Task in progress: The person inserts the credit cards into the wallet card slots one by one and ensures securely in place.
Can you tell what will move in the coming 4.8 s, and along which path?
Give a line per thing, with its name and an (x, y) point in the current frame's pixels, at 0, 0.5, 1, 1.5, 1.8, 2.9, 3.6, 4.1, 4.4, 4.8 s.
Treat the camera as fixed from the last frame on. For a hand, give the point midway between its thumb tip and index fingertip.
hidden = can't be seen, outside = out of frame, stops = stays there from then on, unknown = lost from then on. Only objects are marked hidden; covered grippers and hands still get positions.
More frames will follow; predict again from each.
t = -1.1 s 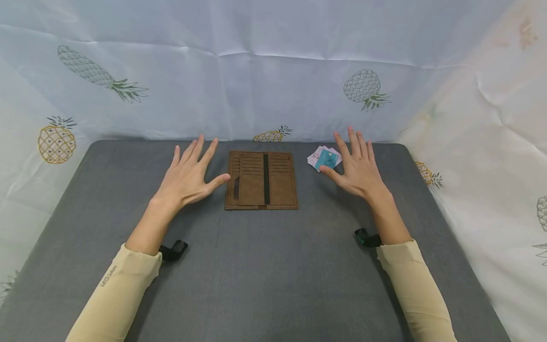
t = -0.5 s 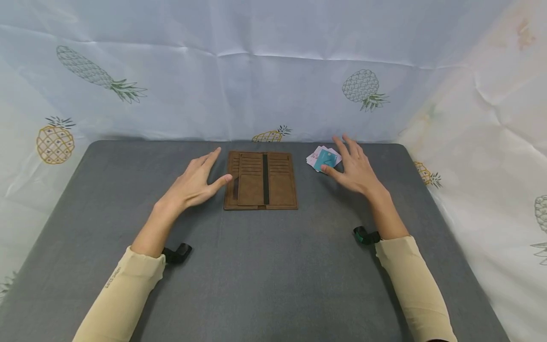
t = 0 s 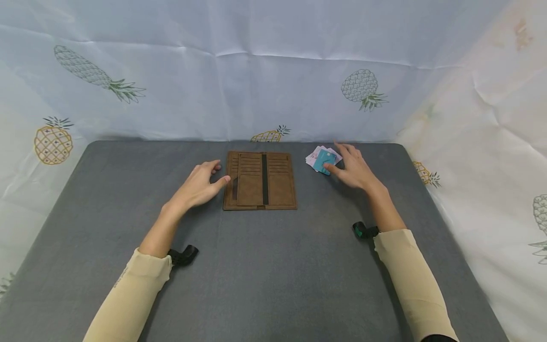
blue credit card: (325, 161) (325, 162) (325, 160) (323, 159) (313, 154) (287, 155) (284, 161) (283, 164) (283, 166) (281, 169)
right hand: (332, 153) (332, 157) (334, 159) (333, 150) (324, 143) (297, 145) (292, 151) (289, 155) (288, 158) (287, 163)

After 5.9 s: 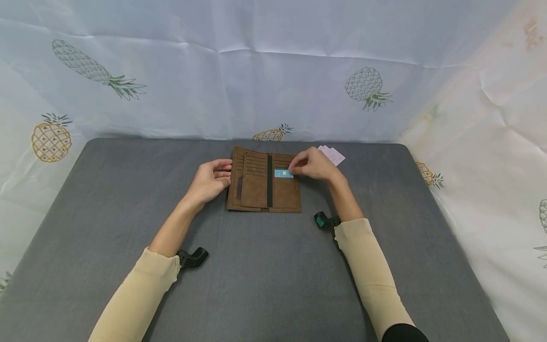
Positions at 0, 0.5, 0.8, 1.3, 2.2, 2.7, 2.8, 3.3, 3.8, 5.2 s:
pink credit card: hidden hidden hidden hidden (325, 156) (325, 155) (325, 155) (325, 151) (309, 146) (255, 159)
right hand: (290, 172) (290, 173) (290, 173) (291, 167) (327, 155) (328, 153) (328, 152) (328, 146) (314, 140) (256, 150)

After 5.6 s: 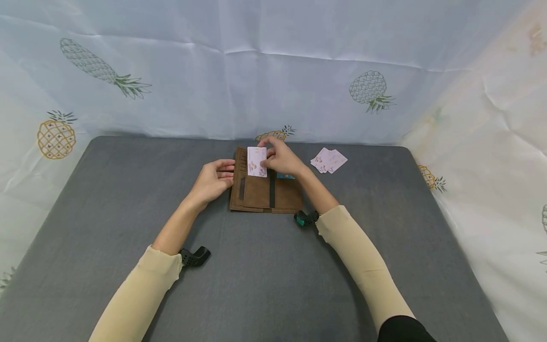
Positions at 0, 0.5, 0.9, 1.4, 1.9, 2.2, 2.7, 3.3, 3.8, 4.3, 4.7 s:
pink credit card: (257, 161) (258, 164) (258, 166) (258, 169) (257, 172) stops
right hand: (259, 154) (259, 157) (260, 160) (259, 166) (259, 171) (260, 172) (260, 172) (261, 164) (282, 156) (313, 148) (324, 152)

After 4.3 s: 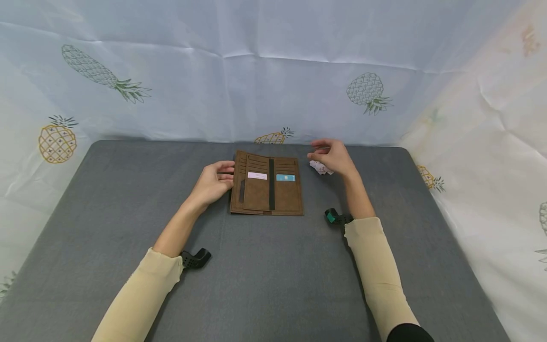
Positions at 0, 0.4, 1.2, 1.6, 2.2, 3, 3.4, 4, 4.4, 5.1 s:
pink credit card: (323, 159) (323, 159) (324, 157) (320, 156) (300, 155) (288, 160) (285, 161) (286, 163) (285, 167) (285, 171)
right hand: (312, 149) (322, 154) (324, 153) (323, 149) (304, 146) (289, 152) (288, 153) (290, 160) (289, 167) (289, 171)

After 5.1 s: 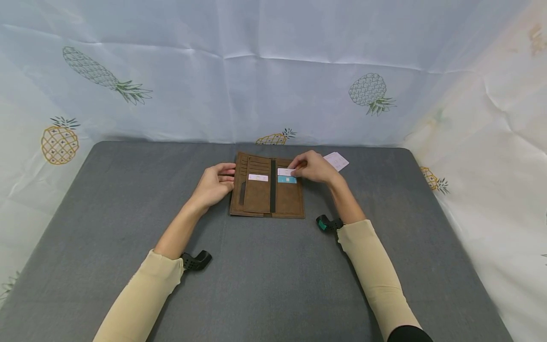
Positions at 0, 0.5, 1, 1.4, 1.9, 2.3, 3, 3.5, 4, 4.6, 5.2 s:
pink credit card: (334, 161) (334, 161) (334, 161) (334, 161) (331, 162) (329, 162) (326, 163) (325, 159) (312, 148) (280, 150) (268, 160)
right hand: (290, 172) (291, 173) (291, 174) (291, 172) (314, 157) (336, 157) (332, 164) (331, 155) (320, 144) (287, 142) (272, 149)

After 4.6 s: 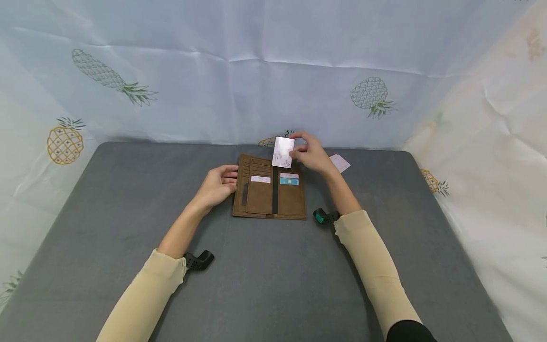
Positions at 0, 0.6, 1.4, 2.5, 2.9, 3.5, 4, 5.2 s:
pink credit card: (283, 152) (271, 161) (262, 162) (262, 169) stops
right hand: (289, 144) (274, 151) (266, 154) (266, 169) (265, 173) (266, 172) (282, 164) (342, 159)

